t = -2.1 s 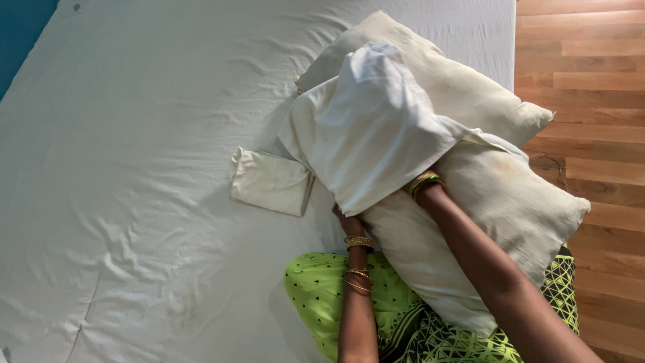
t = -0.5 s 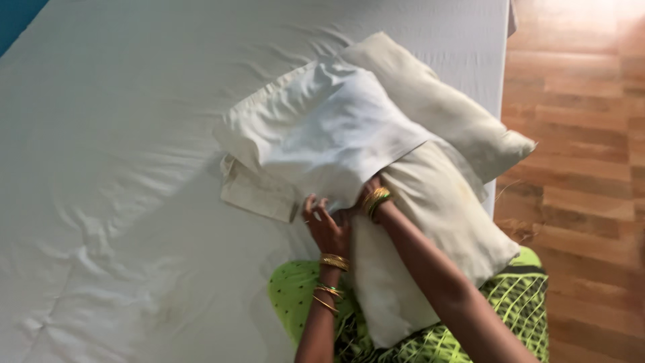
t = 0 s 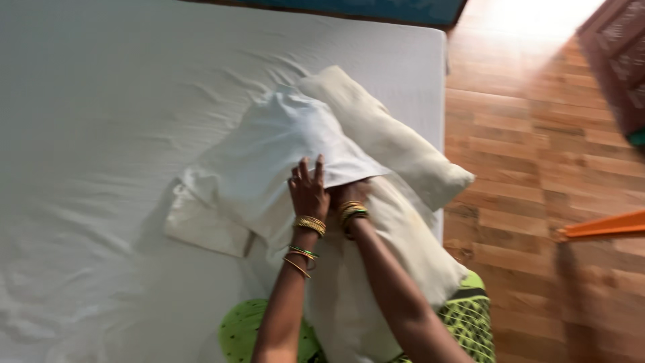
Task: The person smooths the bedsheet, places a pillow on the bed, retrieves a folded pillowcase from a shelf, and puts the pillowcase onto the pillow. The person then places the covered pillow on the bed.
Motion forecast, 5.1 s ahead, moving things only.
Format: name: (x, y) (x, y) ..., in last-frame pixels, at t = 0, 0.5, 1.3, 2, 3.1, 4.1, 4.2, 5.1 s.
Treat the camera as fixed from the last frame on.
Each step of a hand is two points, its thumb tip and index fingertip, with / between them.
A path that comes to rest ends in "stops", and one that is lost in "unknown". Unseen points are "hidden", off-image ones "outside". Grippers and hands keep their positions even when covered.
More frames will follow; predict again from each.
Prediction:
white pillowcase: (277, 161) (303, 184) (360, 155) (377, 154) (295, 178) (318, 145) (324, 167) (337, 166)
cream pillow: (378, 252) (392, 275) (416, 260) (419, 248) (363, 266) (363, 263) (367, 266) (402, 254)
left hand: (318, 186)/(319, 154) (392, 213)/(396, 208) (330, 230)/(321, 225) (358, 245)/(357, 217) (387, 210)/(376, 177) (386, 238)/(392, 222) (356, 232)/(362, 214) (325, 237)/(315, 226)
right hand: (330, 187)/(339, 180) (350, 203)/(356, 200) (389, 184)/(393, 178) (375, 188)/(380, 180) (367, 170)/(365, 164) (358, 184)/(362, 177) (358, 182)/(362, 176) (312, 225)/(314, 214)

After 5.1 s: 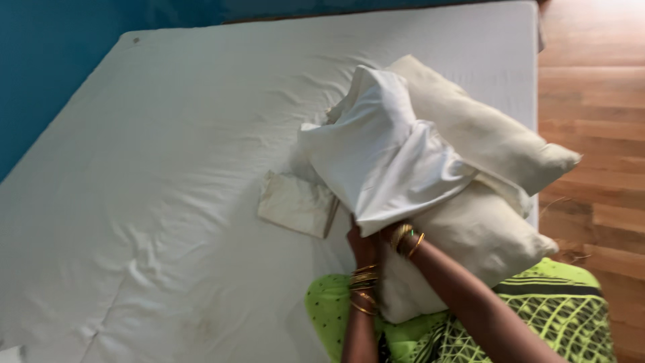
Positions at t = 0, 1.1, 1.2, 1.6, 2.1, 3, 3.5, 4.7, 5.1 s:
white pillowcase: (383, 156) (380, 169) (365, 162) (348, 147) (326, 123) (298, 119) (294, 129) (317, 171) (315, 175)
cream pillow: (448, 237) (442, 240) (418, 239) (386, 221) (329, 185) (314, 166) (317, 168) (342, 181) (343, 176)
left hand: (372, 223)/(362, 214) (411, 257)/(401, 251) (444, 277)/(423, 249) (375, 223)/(376, 213) (293, 172)/(293, 158) (316, 187)/(305, 181) (340, 203)/(330, 197) (309, 220)/(303, 196) (302, 223)/(302, 202)
right hand: (361, 209)/(362, 201) (383, 191)/(384, 186) (396, 177)/(397, 175) (404, 168)/(407, 167) (393, 168)/(383, 158) (351, 179)/(317, 162) (362, 179)/(336, 147) (391, 193)/(390, 189) (387, 187)/(382, 176)

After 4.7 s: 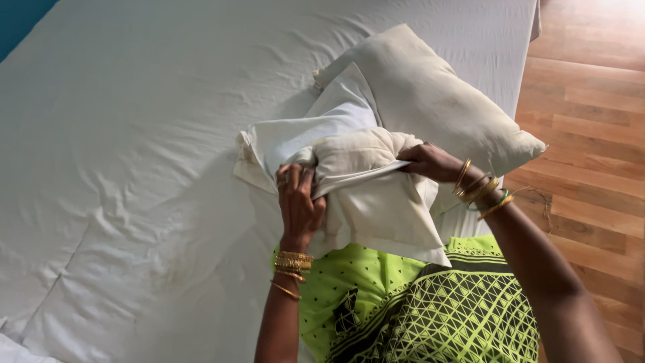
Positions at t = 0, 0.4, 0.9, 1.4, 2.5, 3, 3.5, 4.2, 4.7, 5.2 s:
white pillowcase: (328, 141) (327, 145) (338, 174) (346, 183) (373, 203) (368, 162) (346, 142) (387, 129) (331, 138) (349, 136)
cream pillow: (353, 153) (355, 148) (365, 208) (361, 225) hidden (397, 136) (378, 182) (429, 155) (397, 155) hidden
left hand: (318, 192)/(312, 167) (310, 194)/(310, 172) (335, 251)/(339, 246) (360, 265)/(355, 260) (391, 263)/(374, 248) (378, 186)/(368, 185) (377, 234)/(370, 220) (365, 207)/(356, 203) (396, 180)/(386, 160) (382, 171)/(376, 158)
right hand: (403, 169)/(401, 165) (401, 161)/(396, 149) (407, 223)/(413, 223) (410, 234)/(412, 238) (375, 230)/(401, 237) (398, 135)/(419, 160) (378, 193)/(383, 192) (384, 187)/(390, 185) (415, 185)/(407, 178) (414, 150)/(410, 141)

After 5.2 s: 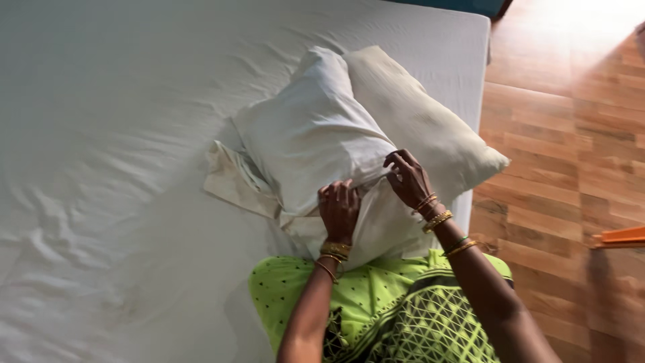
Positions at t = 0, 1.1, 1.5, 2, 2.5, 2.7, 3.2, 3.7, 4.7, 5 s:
white pillowcase: (322, 156) (344, 162) (380, 123) (363, 155) (382, 162) (401, 165) (319, 186) (326, 222) (229, 235) outside
left hand: (355, 191)/(350, 178) (332, 218)/(332, 218) (324, 186)/(332, 180) (296, 180)/(280, 172) (344, 184)/(313, 164) (336, 173)/(326, 180) (267, 186)/(256, 184) (349, 220)/(337, 196) (180, 269)/(173, 284) outside
right hand: (387, 172)/(384, 163) (367, 172)/(380, 146) (377, 174)/(367, 159) (326, 179)/(325, 154) (407, 155)/(423, 136) (419, 145)/(426, 148) (369, 158)/(377, 150) (353, 198)/(363, 173) (242, 180)/(258, 166) (211, 300)/(220, 281)

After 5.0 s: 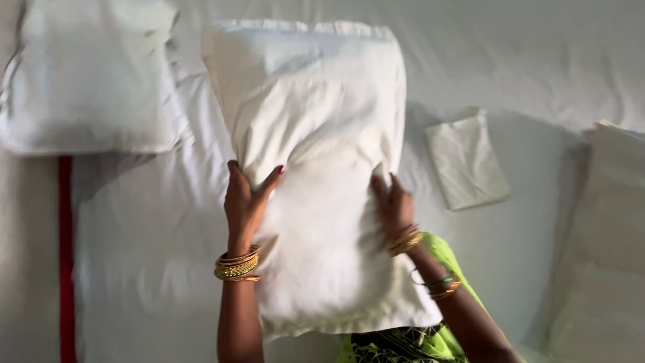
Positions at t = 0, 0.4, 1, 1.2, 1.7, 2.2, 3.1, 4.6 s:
white pillowcase: (317, 176) (248, 197) (350, 149) stops
cream pillowcase: (467, 161) (467, 161) (467, 161) (467, 244) (467, 216) (484, 222) (520, 246) (509, 191)
left hand: (280, 174)/(234, 162) (222, 198)/(194, 201) (433, 269)/(422, 250) (463, 280)/(453, 266) (418, 209)/(432, 229) (445, 218)/(449, 218) (461, 234)/(471, 226) (487, 215)/(486, 202)
right hand: (376, 181)/(386, 173) (306, 187)/(314, 180) (434, 259)/(447, 257) (463, 271)/(475, 284) (471, 255)/(479, 247) (462, 244)/(481, 243) (499, 233)/(505, 233) (562, 237)/(594, 232)

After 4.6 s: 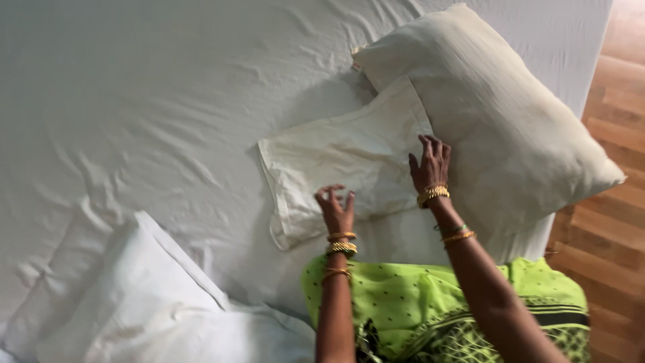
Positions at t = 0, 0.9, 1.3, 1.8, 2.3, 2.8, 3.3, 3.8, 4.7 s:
cream pillowcase: (343, 166) (321, 174) (325, 165) (321, 166) (362, 204) (349, 205) (372, 129) (417, 134) (329, 111)
left hand: (352, 192)/(341, 185) (353, 185)/(350, 173) (352, 180)/(359, 183) (353, 183)/(354, 180) (288, 190)/(309, 175) (337, 219)/(319, 198) (210, 163)/(217, 167) (266, 165)/(271, 167) (327, 225)/(311, 209)
right hand: (409, 156)/(420, 134) (355, 194)/(353, 191) (366, 185)/(366, 177) (367, 185)/(367, 180) (456, 164)/(440, 158) (403, 172)/(401, 178) (522, 154)/(508, 135) (555, 160)/(542, 138) outside

